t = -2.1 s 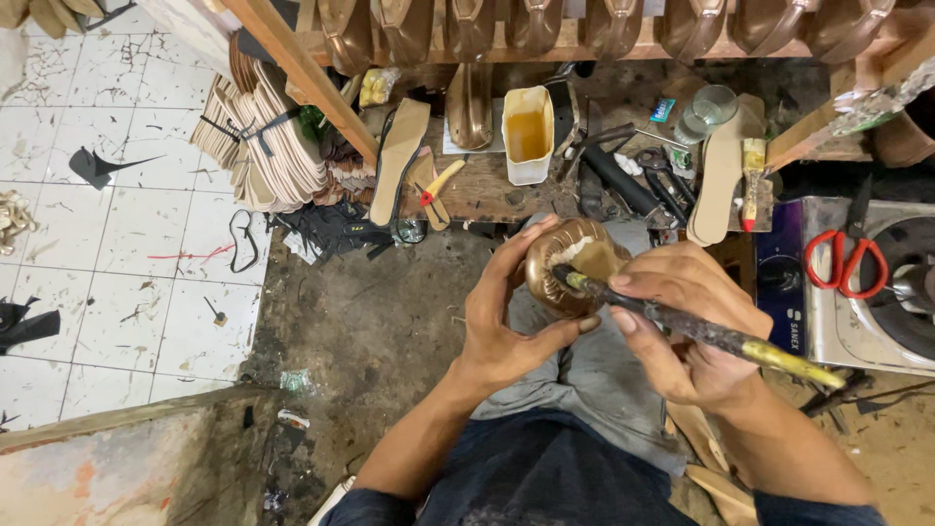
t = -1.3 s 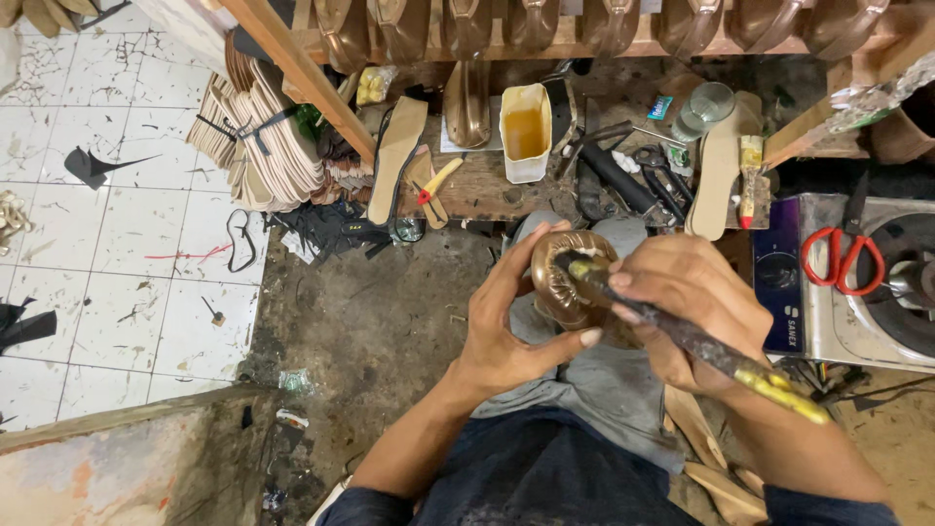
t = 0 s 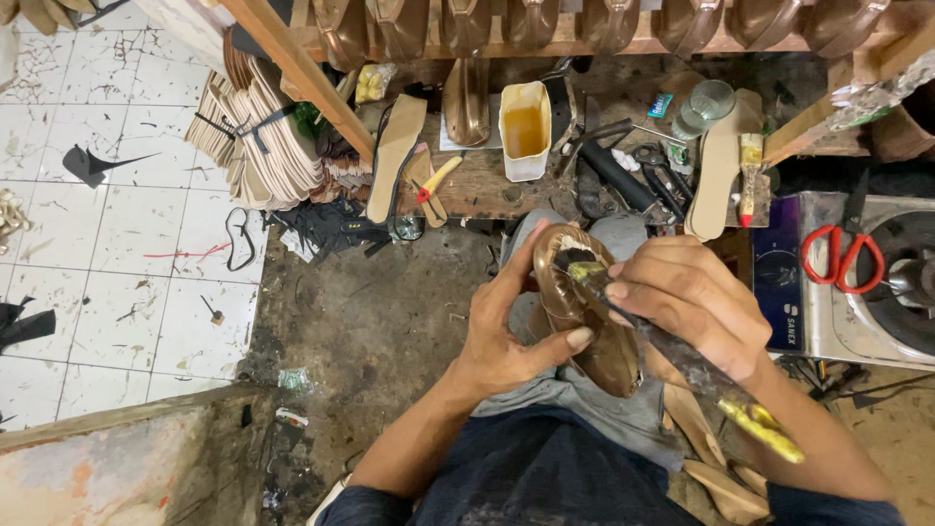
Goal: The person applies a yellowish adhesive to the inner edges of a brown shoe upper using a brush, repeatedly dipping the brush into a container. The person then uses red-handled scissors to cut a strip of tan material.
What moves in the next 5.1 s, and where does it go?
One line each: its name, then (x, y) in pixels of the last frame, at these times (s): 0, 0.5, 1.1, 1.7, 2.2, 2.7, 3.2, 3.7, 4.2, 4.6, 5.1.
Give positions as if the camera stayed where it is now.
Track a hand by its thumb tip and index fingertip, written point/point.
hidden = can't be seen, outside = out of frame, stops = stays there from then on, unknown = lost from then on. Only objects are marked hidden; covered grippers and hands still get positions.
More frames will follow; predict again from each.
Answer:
bronze shoe on a last: (587, 311) (565, 329) (565, 337) (564, 341) (563, 343) (560, 344) (558, 344) (540, 346) (508, 342) (518, 336) (546, 312)
glue-crusted brush with yellow handle: (672, 351) (670, 337) (668, 339) (664, 340) (638, 352) (642, 343) (636, 353) (679, 232) (538, 111) (545, 105) (686, 253)
left hand: (583, 335)/(541, 222) (542, 298)/(538, 218) (536, 297)/(544, 216) (533, 291)/(548, 212) (526, 287)/(544, 217) (526, 279)/(542, 222) (524, 276)/(543, 222) (473, 248)/(517, 231) (460, 284)/(505, 271) (457, 271)/(509, 256) (490, 257)/(514, 230)
right hand: (611, 300)/(619, 280) (614, 298)/(625, 261) (614, 303)/(621, 267) (611, 296)/(619, 263) (603, 314)/(602, 282) (597, 311)/(599, 282) (604, 312)/(594, 290) (606, 224)/(608, 204) (526, 137)/(530, 122) (543, 138)/(557, 122) (615, 238)/(628, 219)

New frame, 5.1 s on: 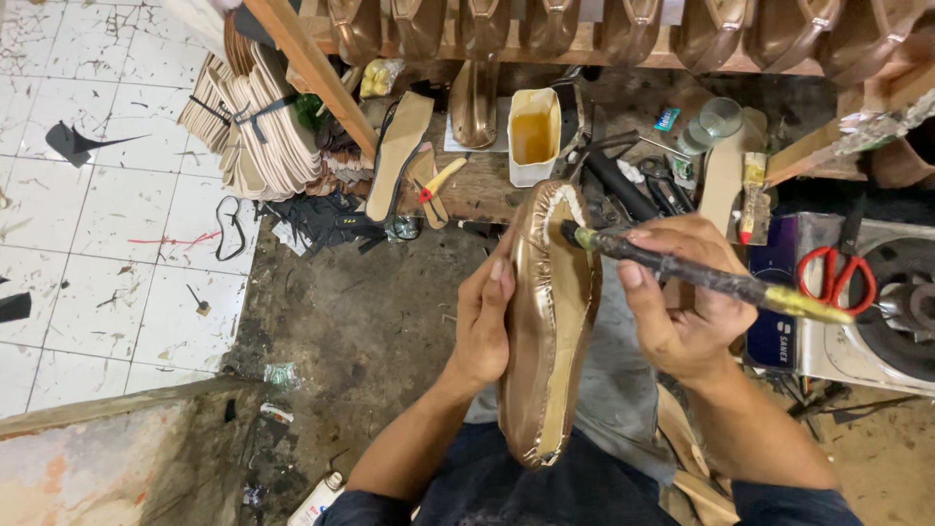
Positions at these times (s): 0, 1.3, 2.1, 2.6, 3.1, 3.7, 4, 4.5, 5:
bronze shoe on a last: (551, 324) (568, 341) (565, 348) (562, 350) (562, 352) (558, 352) (555, 350) (541, 327) (513, 329)
glue-crusted brush with yellow handle: (701, 275) (704, 330) (677, 358) (683, 374) (660, 385) (652, 393) (646, 390) (678, 278) (546, 115)
left hand: (498, 266)/(521, 239) (535, 282)/(556, 219) (534, 271)/(560, 220) (534, 269)/(561, 219) (542, 259)/(572, 239) (532, 252)/(569, 259) (530, 249)/(566, 252) (493, 240)/(542, 243) (456, 310)/(513, 284)
right hand: (629, 255)/(644, 237) (658, 292)/(656, 270) (631, 325)/(631, 288) (646, 344)/(630, 302) (639, 357)/(622, 319) (625, 368)/(611, 333) (616, 361)/(605, 330) (635, 260)/(618, 255) (533, 142)/(541, 127)

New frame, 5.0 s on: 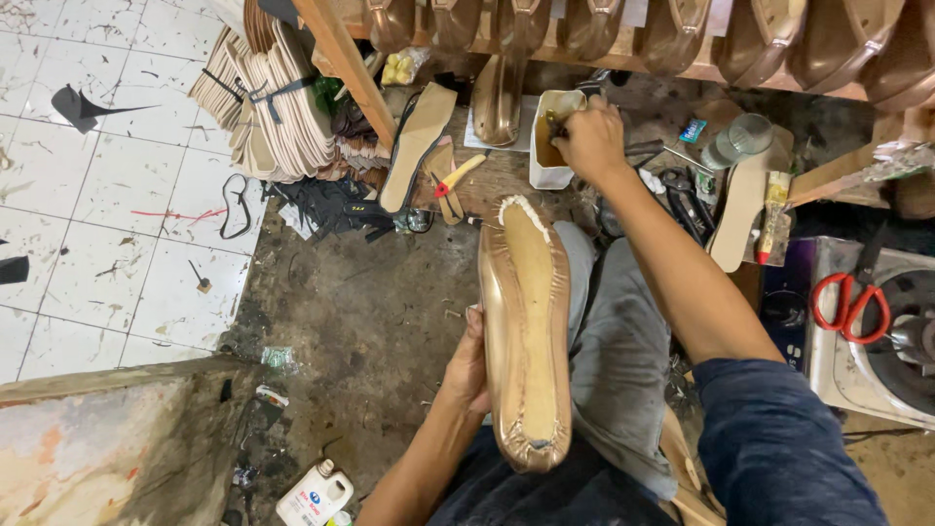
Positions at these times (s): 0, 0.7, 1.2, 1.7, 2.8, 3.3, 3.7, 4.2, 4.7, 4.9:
bronze shoe on a last: (526, 333) (554, 289) (581, 288) (579, 289) (579, 276) (576, 268) (576, 266) (583, 272) (641, 309) (606, 295)
glue-crusted brush with yellow handle: (570, 117) (779, 191) (717, 298) (714, 300) (699, 363) (683, 449) (681, 439) (814, 353) (795, 252) (819, 280)
left hand: (471, 310)/(528, 287) (509, 279)/(538, 238) (539, 283)/(561, 231) (543, 282)/(557, 229) (540, 271)/(550, 223) (535, 262)/(543, 218) (536, 261)/(542, 217) (539, 267)/(563, 223) (480, 331)/(596, 243) (556, 308)/(545, 219)
right hand: (554, 143)/(563, 128) (691, 217)/(698, 199) (659, 287)/(671, 265) (651, 285)/(660, 265) (652, 339)/(652, 318) (635, 413)/(631, 385) (633, 396)/(629, 370) (728, 375)/(720, 347) (813, 292)/(762, 244) (827, 302)/(784, 251)

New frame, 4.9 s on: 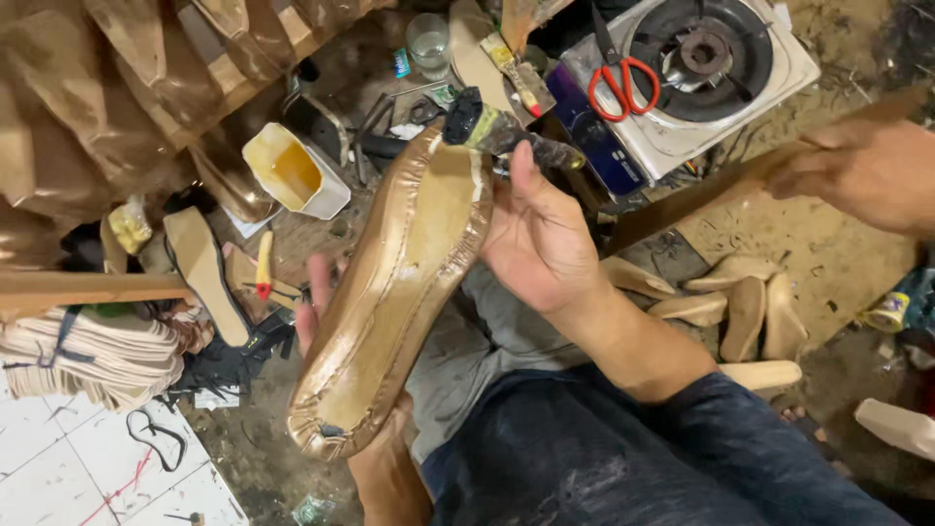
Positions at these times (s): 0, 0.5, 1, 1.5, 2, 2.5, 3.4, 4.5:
bronze shoe on a last: (392, 292) (334, 311) (343, 305) (363, 292) (383, 278) (377, 281) (274, 350) (289, 309)
glue-crusted brush with yellow handle: (511, 137) (568, 215) (606, 181) (765, 132) (748, 243) (696, 318) (358, 107) (323, 62)
long strip of tan material: (738, 175) (738, 175) (713, 169) (716, 223) (656, 281) (618, 286) (521, 353) (521, 353)
left hand: (345, 353)/(288, 280) (326, 417)/(256, 356) (322, 427)/(252, 346) (329, 419)/(269, 332) (344, 408)/(288, 314) (343, 403)/(284, 306) (316, 393)/(217, 408) (358, 348)/(260, 344)
right hand: (530, 150)/(471, 137) (573, 231)/(558, 196) (646, 194)/(606, 153) (789, 184)/(745, 118) (729, 278)/(734, 233) (709, 288)/(697, 288) (344, 141)/(343, 129) (329, 127)/(318, 119)

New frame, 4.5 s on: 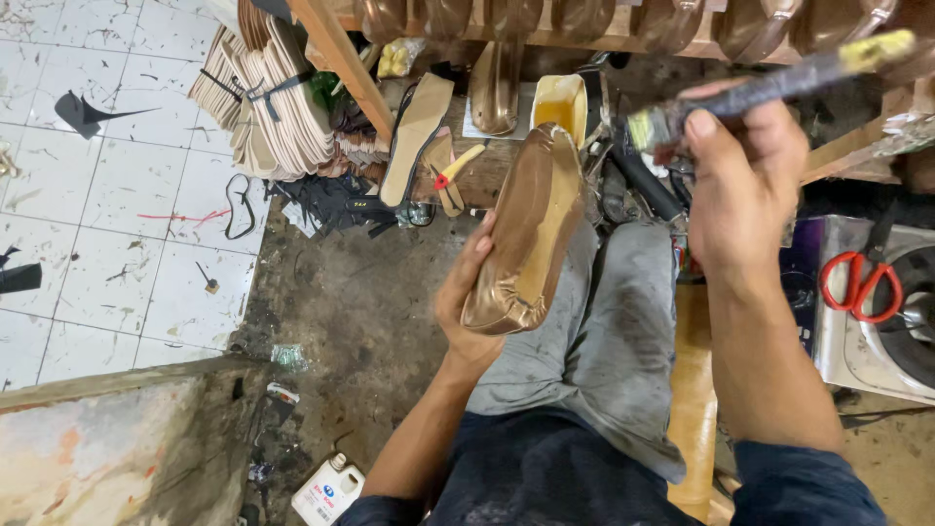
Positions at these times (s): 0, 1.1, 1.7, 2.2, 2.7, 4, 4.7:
bronze shoe on a last: (526, 231) (599, 238) (598, 234) (601, 240) (597, 243) (542, 238) (528, 284)
glue-crusted brush with yellow handle: (763, 91) (786, 237) (784, 303) (798, 312) (800, 334) (638, 268) (563, 117)
left hand: (537, 301)/(489, 237) (591, 307)/(572, 262) (592, 303)/(579, 261) (598, 303)/(582, 259) (590, 305)/(577, 256) (550, 302)/(508, 240) (535, 337)/(496, 281)
right hand: (702, 136)/(700, 124) (703, 246)/(704, 229) (691, 316)/(691, 295) (694, 319)/(703, 297) (689, 335)/(692, 308) (614, 277)/(606, 252) (559, 137)/(568, 126)

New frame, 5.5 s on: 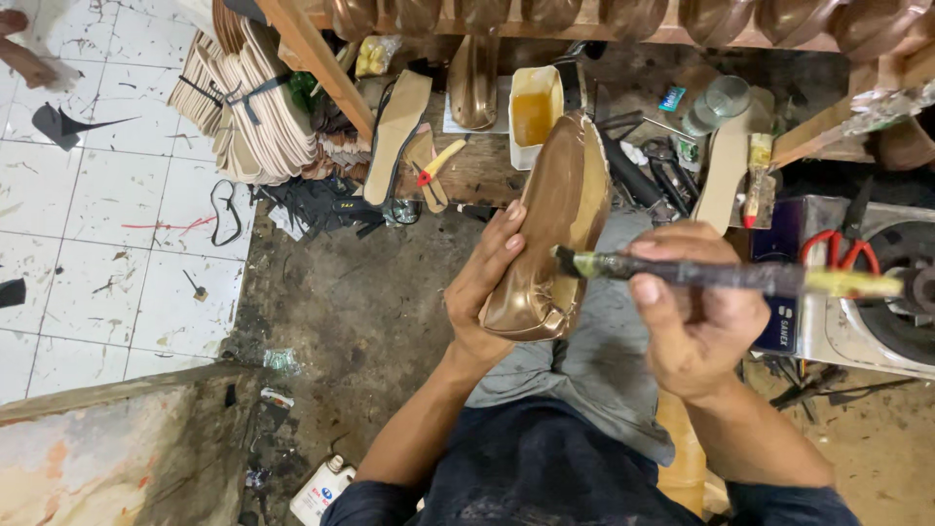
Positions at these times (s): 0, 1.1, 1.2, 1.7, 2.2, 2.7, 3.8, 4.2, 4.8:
bronze shoe on a last: (548, 231) (579, 233) (580, 237) (584, 246) (592, 255) (595, 264) (594, 285) (581, 283) (582, 294)
glue-crusted brush with yellow handle: (723, 275) (758, 280) (766, 290) (769, 352) (771, 366) (763, 374) (738, 382) (736, 331) (716, 324)
left hand: (559, 296)/(523, 236) (576, 288)/(562, 235) (574, 288)/(561, 236) (580, 294)/(565, 240) (585, 301)/(573, 242) (587, 305)/(575, 239) (586, 339)/(584, 239) (566, 317)/(561, 236) (550, 302)/(552, 241)
right hand: (644, 273)/(653, 253) (665, 298)/(671, 273) (662, 306)/(668, 280) (660, 331)/(664, 311) (659, 331)/(666, 311) (671, 344)/(662, 316) (651, 339)/(652, 313) (650, 296)/(659, 279) (634, 283)/(649, 259)

